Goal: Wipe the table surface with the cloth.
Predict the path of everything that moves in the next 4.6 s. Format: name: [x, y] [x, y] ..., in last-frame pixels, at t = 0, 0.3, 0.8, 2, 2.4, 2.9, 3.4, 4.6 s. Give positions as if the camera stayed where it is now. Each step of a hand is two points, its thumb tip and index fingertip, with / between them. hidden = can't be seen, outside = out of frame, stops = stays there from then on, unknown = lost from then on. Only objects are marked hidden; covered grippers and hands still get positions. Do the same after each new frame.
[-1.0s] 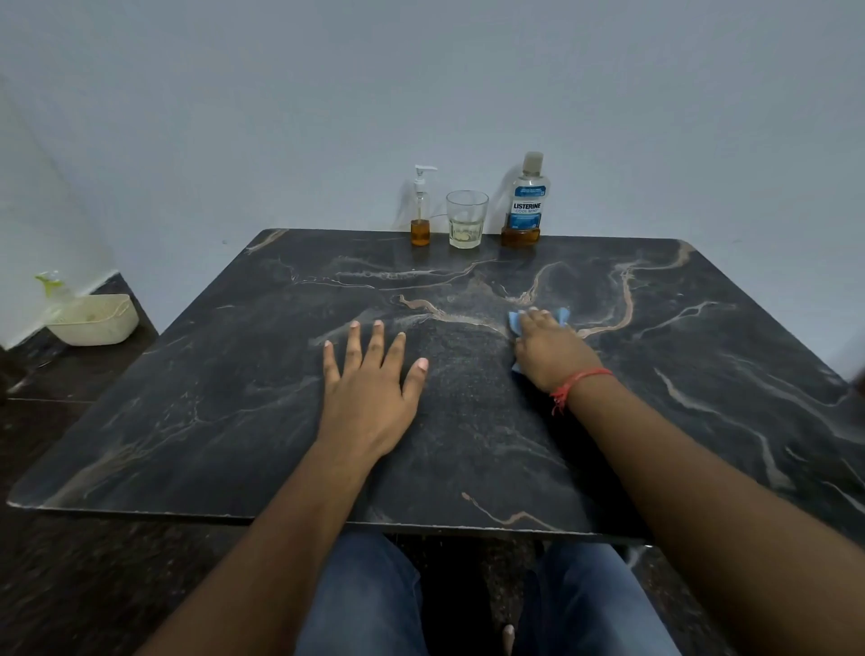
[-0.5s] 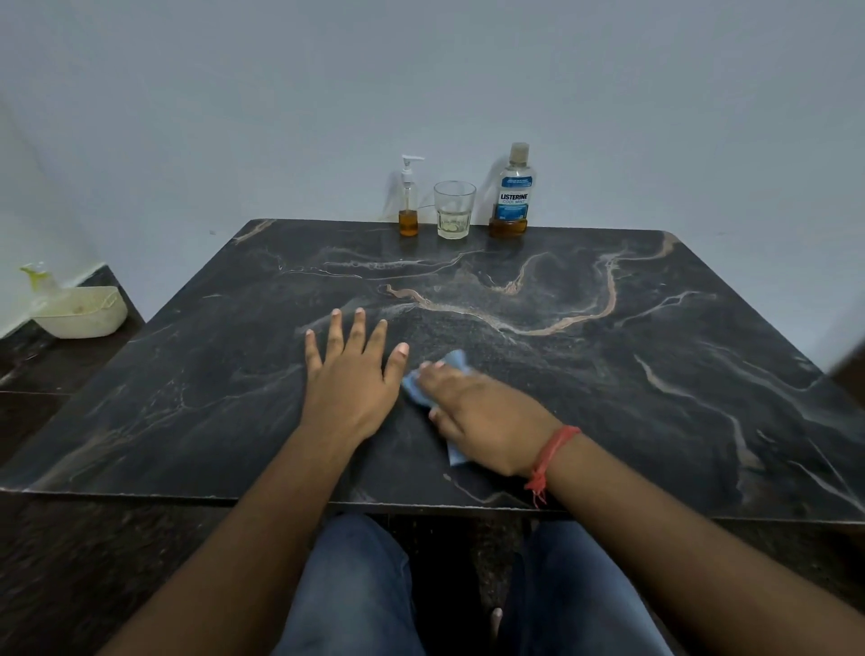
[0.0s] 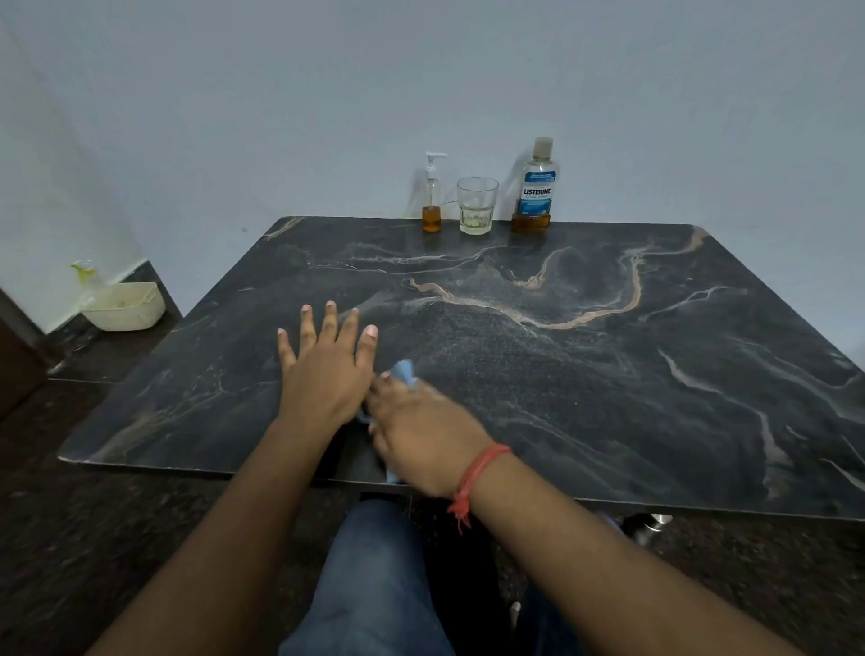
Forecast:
blue cloth: [391, 403] [380, 365] [423, 355] [787, 422] [790, 428] [823, 408] [571, 366] [402, 213]
left hand: [368, 329]/[350, 306] [337, 344]/[321, 320] [357, 350]/[339, 323] [658, 384]/[630, 337] [664, 400]/[635, 351] [662, 399]/[631, 353] [517, 341]/[496, 306] [356, 275]/[343, 255]
right hand: [375, 421]/[365, 380] [372, 381]/[364, 341] [418, 364]/[408, 332] [773, 427]/[764, 381] [778, 441]/[759, 394] [798, 411]/[787, 376] [558, 372]/[546, 337] [382, 232]/[388, 220]

